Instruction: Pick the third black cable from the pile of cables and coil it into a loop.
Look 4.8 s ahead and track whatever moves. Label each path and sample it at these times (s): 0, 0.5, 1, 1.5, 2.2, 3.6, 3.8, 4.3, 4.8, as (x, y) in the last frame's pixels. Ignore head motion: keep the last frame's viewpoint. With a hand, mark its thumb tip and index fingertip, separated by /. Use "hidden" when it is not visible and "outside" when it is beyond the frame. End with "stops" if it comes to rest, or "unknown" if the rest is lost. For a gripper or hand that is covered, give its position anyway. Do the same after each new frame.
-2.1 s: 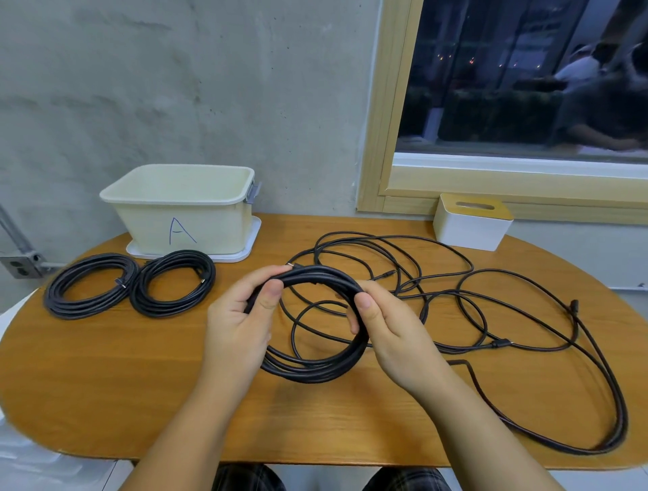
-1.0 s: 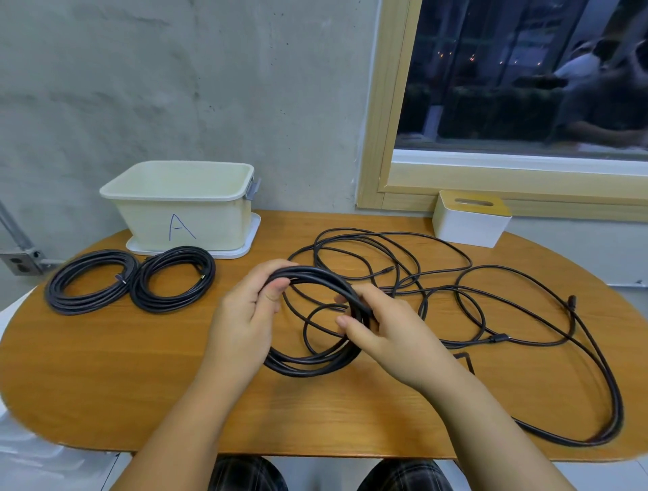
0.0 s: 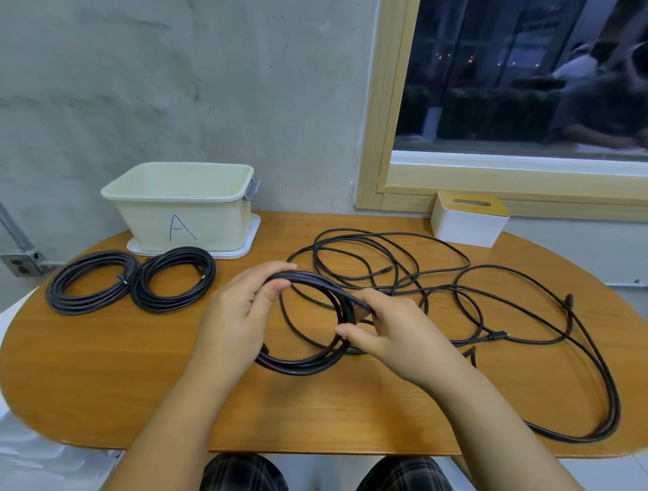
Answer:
long black cable: (319, 282) (318, 276) (335, 307) (321, 280) (329, 313) (319, 272) (321, 286) (330, 323) (329, 299)
left hand: (290, 275)/(303, 268) (276, 277)/(294, 267) (321, 299)/(338, 275) (281, 275)/(304, 261) (330, 322)/(346, 281) (265, 279)/(282, 266) (285, 290)/(296, 282) (326, 331)/(343, 294) (302, 297)/(318, 266)
right hand: (333, 326)/(334, 307) (346, 299)/(332, 314) (322, 319)/(317, 296) (337, 319)/(332, 319) (328, 318)/(322, 297) (335, 301)/(327, 287) (331, 304)/(327, 283) (321, 333)/(319, 299) (328, 317)/(321, 306)

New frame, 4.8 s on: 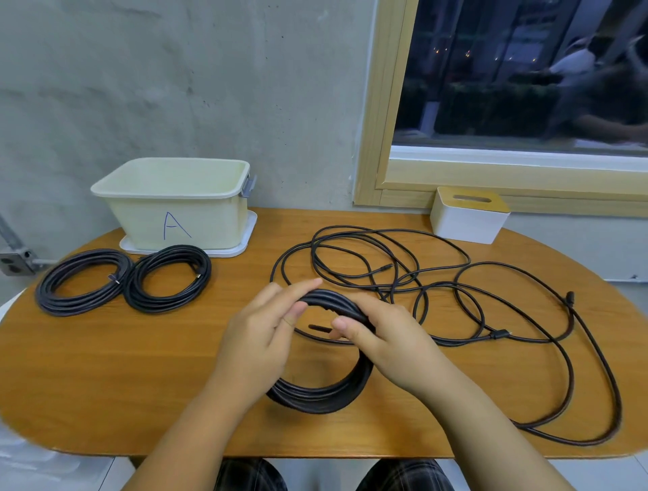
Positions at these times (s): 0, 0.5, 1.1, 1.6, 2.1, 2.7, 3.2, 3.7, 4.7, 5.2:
long black cable: (329, 301) (321, 267) (324, 298) (329, 314) (319, 282) (324, 324) (328, 310) (327, 329) (342, 328) (288, 285)
left hand: (301, 299)/(317, 266) (265, 273)/(280, 249) (311, 312)/(303, 254) (338, 316)/(338, 276) (279, 278)/(290, 265) (342, 336)/(349, 310) (319, 307)/(314, 313) (343, 346)/(346, 289) (345, 332)/(364, 263) (278, 276)/(301, 244)
right hand: (328, 320)/(321, 308) (343, 305)/(329, 284) (334, 314)/(325, 287) (329, 326)/(327, 296) (338, 323)/(334, 317) (323, 331)/(321, 307) (332, 338)/(331, 314) (326, 335)/(327, 321) (344, 277)/(347, 214) (373, 241)/(372, 252)

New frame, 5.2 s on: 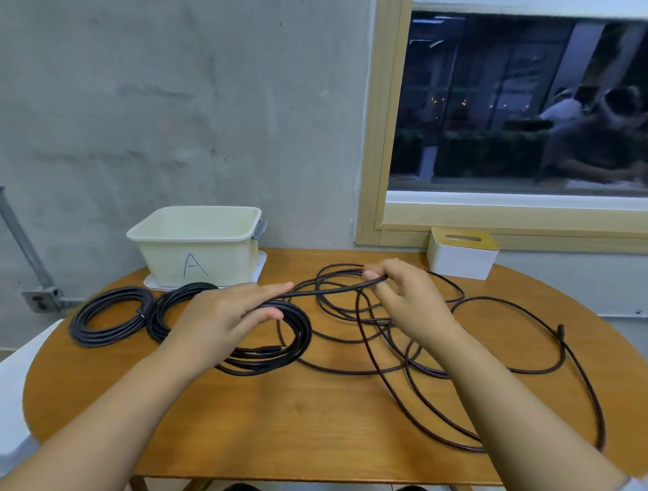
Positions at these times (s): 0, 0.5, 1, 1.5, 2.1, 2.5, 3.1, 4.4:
long black cable: (292, 314) (296, 268) (318, 303) (317, 293) (316, 302) (307, 337) (322, 328) (320, 346)
left hand: (284, 304)/(302, 280) (258, 256)/(268, 237) (301, 294)/(314, 273) (289, 283)/(301, 272) (276, 291)/(292, 285) (321, 342)/(323, 325) (314, 325)/(318, 306) (318, 365)/(330, 312)
right hand: (362, 277)/(361, 287) (374, 314)/(366, 299) (328, 284)/(308, 289) (332, 304)/(325, 306) (325, 320)/(316, 307) (305, 344)/(295, 319) (314, 343)/(320, 306) (319, 349)/(313, 324)

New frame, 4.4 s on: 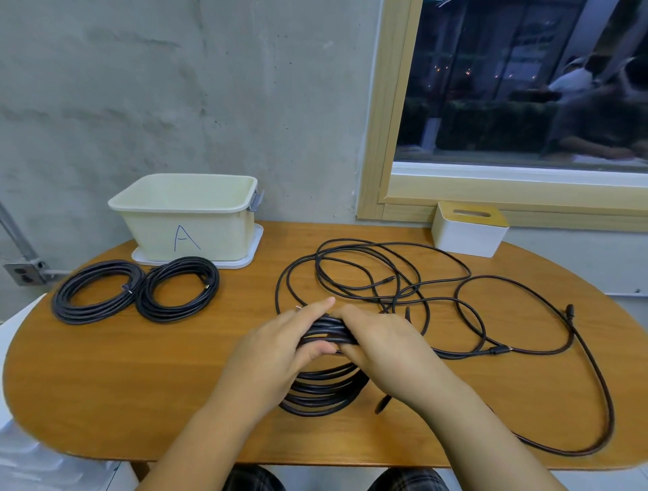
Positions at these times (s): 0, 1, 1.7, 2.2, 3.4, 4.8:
long black cable: (327, 330) (330, 292) (342, 322) (323, 288) (321, 292) (320, 339)
left hand: (328, 355)/(338, 293) (305, 293)/(311, 280) (347, 325)/(356, 275) (306, 290)/(308, 268) (289, 296)/(298, 287) (348, 357)/(345, 308)
right hand: (325, 333)/(318, 305) (334, 311)/(347, 310) (330, 328)/(334, 308) (337, 315)/(339, 302) (340, 319)/(335, 302) (318, 344)/(330, 337)

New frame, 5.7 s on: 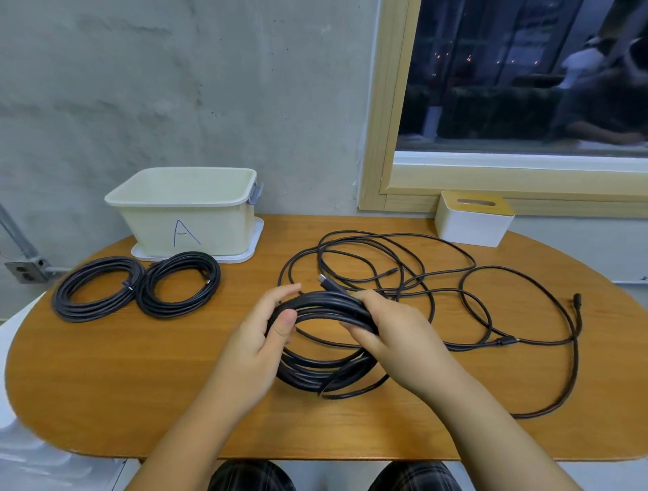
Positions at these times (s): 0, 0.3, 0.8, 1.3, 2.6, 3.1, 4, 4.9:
long black cable: (327, 305) (335, 336) (326, 309) (324, 309) (327, 325) (336, 331) (324, 303) (323, 294)
left hand: (297, 312)/(310, 281) (350, 351)/(343, 289) (308, 313)/(315, 287) (312, 323)/(311, 297) (337, 345)/(335, 323) (343, 337)/(348, 288) (299, 315)/(309, 283) (274, 301)/(290, 267)
right hand: (339, 318)/(335, 295) (325, 354)/(326, 314) (332, 332)/(342, 320) (329, 325)/(345, 322) (334, 329)/(341, 319) (334, 341)/(324, 304) (346, 320)/(324, 284) (333, 330)/(337, 295)

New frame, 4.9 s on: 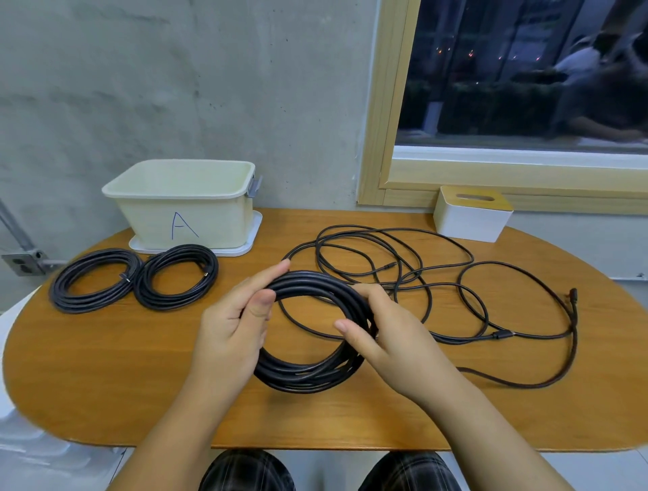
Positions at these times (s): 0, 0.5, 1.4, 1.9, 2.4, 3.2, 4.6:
long black cable: (320, 284) (318, 318) (323, 275) (327, 324) (332, 322) (332, 292) (337, 282)
left hand: (271, 290)/(287, 257) (325, 341)/(334, 291) (275, 287)/(280, 262) (349, 342)/(344, 263) (325, 320)/(328, 281) (296, 282)/(310, 278) (306, 284)/(315, 266)
right hand: (330, 320)/(335, 286) (314, 323)/(309, 300) (340, 315)/(346, 266) (320, 342)/(320, 294) (324, 343)/(327, 284) (350, 319)/(340, 291) (357, 328)/(355, 281)

